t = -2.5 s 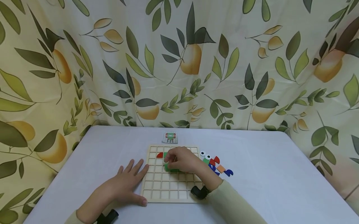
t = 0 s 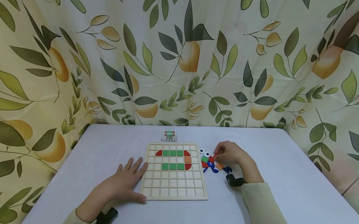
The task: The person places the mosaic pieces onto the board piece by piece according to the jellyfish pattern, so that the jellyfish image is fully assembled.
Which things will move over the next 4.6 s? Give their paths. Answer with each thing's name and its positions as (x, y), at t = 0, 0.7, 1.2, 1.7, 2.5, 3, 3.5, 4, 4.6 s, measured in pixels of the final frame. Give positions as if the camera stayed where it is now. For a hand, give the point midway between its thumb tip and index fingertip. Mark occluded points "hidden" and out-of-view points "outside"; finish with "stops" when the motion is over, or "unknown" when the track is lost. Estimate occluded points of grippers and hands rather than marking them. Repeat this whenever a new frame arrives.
red quarter-circle tile: (215, 156) (189, 158) (168, 160) (157, 166) stops
right hand: (221, 157) (206, 150) (175, 160) (164, 165) (162, 166) (164, 165) (186, 157) (226, 160) (225, 164)

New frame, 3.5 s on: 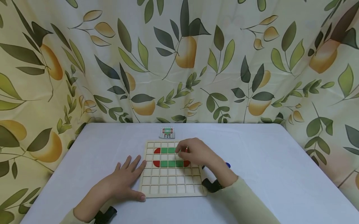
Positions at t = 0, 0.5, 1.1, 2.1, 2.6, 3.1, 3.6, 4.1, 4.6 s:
orange square tile: (218, 162) (218, 162) (217, 162) (184, 155) (163, 156) (156, 157) stops
right hand: (185, 154) (224, 156) (223, 160) (190, 153) (169, 154) (164, 157) (162, 157) (167, 154) (197, 141)

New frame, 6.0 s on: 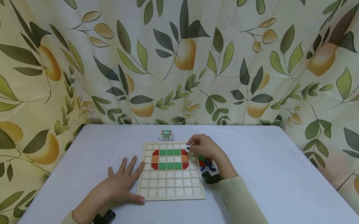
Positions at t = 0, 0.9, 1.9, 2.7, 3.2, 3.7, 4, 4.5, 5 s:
round eye piece: (188, 149) (177, 158) stops
round eye piece: (204, 153) (204, 153) (204, 153) (206, 152) (204, 150) (198, 142) (191, 142) (173, 155) (162, 158)
right hand: (194, 147) (184, 156) (210, 148) (211, 153) (210, 148) (204, 140) (197, 141) (179, 152) (169, 156)

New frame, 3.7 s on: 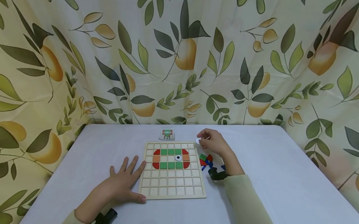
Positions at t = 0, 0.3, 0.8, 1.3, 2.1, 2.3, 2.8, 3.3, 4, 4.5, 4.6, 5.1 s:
round eye piece: (199, 141) (192, 141) (174, 154) (163, 157) stops
green square tile: (203, 157) (203, 157) (203, 157) (203, 157) (203, 157) (203, 157) (203, 157) (202, 157) (202, 157) (201, 156) (200, 156) (193, 158)
right hand: (205, 139) (198, 141) (179, 152) (170, 155) (190, 149) (200, 149) (208, 152) (208, 156) (208, 156) (207, 152) (207, 152) (199, 155)

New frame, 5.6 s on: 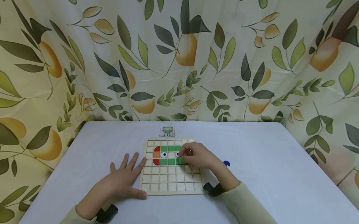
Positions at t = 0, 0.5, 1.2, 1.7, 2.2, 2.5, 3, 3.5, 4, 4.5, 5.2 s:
green square tile: (181, 161) (173, 168) stops
red quarter-circle tile: hidden (210, 155) (210, 155) (210, 155) (210, 155) (210, 155) (210, 153) (210, 153) (205, 150) (195, 153) (182, 163)
right hand: (188, 157) (179, 165) (177, 167) (183, 161) (208, 145) (215, 147) (216, 154) (216, 152) (210, 149) (201, 151) (188, 161)

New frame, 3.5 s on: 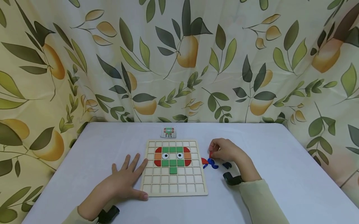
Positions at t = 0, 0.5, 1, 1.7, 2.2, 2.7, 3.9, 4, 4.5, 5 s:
red quarter-circle tile: (211, 154) (206, 152) (197, 155) (183, 164) (181, 170) stops
right hand: (217, 154) (212, 150) (202, 153) (189, 162) (187, 167) (185, 169) (206, 149) (207, 152) (209, 160) (210, 160)

